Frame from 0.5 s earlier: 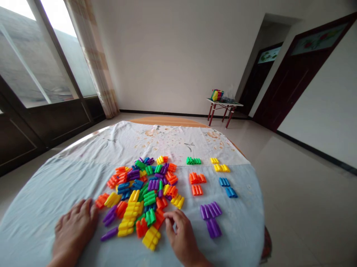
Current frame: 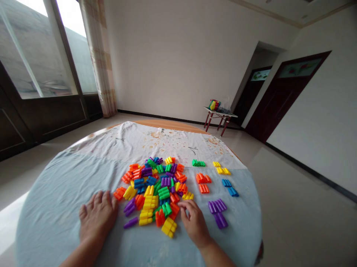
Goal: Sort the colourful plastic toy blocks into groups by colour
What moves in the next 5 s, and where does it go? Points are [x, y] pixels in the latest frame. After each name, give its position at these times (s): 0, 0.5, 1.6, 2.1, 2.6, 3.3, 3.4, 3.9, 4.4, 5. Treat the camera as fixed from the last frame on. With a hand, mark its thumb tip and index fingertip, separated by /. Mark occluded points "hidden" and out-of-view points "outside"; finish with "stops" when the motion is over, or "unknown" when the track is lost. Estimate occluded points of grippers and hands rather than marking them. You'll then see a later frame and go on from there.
right hand: [184, 208]/[178, 205] [166, 198]/[161, 191] [178, 196]/[175, 192] [167, 214]/[165, 206] [172, 202]/[171, 203] [153, 169]/[152, 166] [159, 168]/[157, 165] [158, 171]/[154, 167] [172, 185]/[166, 178] [165, 183]/[169, 178]

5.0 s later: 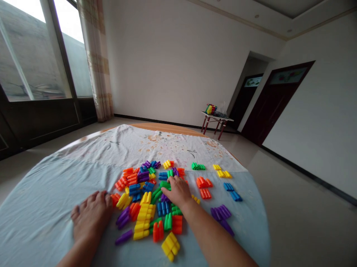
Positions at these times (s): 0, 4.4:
right hand: [163, 189]/[167, 184] [179, 207]/[177, 201]

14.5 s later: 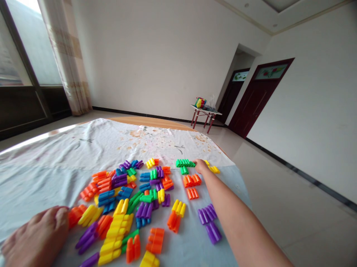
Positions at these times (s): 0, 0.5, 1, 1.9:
right hand: [191, 164]/[192, 162] [196, 159]/[191, 155] [170, 196]/[164, 193] [153, 211]/[144, 205]

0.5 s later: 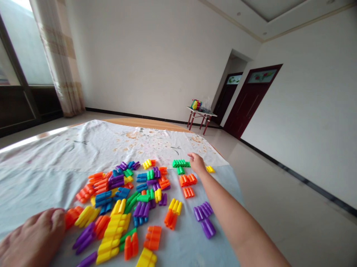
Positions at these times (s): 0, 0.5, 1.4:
right hand: [191, 160]/[186, 155] [166, 195]/[160, 192] [150, 210]/[141, 204]

